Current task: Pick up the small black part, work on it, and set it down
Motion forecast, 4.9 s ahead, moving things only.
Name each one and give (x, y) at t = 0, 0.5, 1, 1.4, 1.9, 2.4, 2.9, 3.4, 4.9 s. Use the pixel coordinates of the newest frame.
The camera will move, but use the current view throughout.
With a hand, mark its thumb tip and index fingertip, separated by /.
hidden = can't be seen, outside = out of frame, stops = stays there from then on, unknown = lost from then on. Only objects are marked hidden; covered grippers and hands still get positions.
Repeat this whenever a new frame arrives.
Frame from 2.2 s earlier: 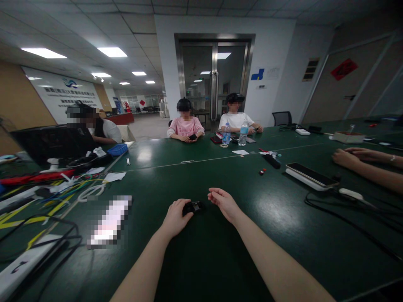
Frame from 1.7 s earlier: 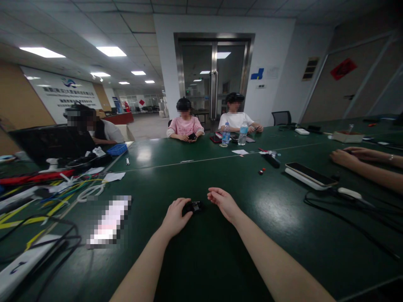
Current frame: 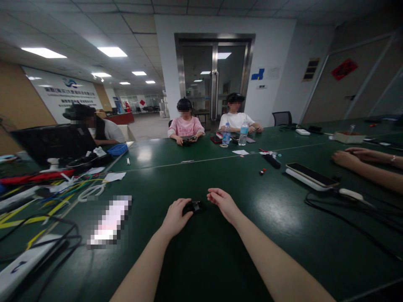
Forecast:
tiny black and silver part: (196, 206) (196, 206) (197, 204) (200, 200) (207, 192) (210, 189) (210, 189) (210, 190) (195, 205)
right hand: (211, 194)/(207, 191) (198, 213)/(195, 204) (199, 207)/(197, 204) (203, 201)/(201, 197) (209, 195)/(208, 189) (213, 191)/(211, 187) unknown

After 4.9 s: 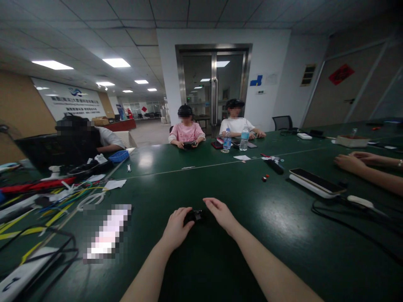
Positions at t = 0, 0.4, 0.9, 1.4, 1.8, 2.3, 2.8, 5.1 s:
right hand: (208, 204)/(205, 201) (218, 197)/(214, 195) (215, 200)/(212, 197) stops

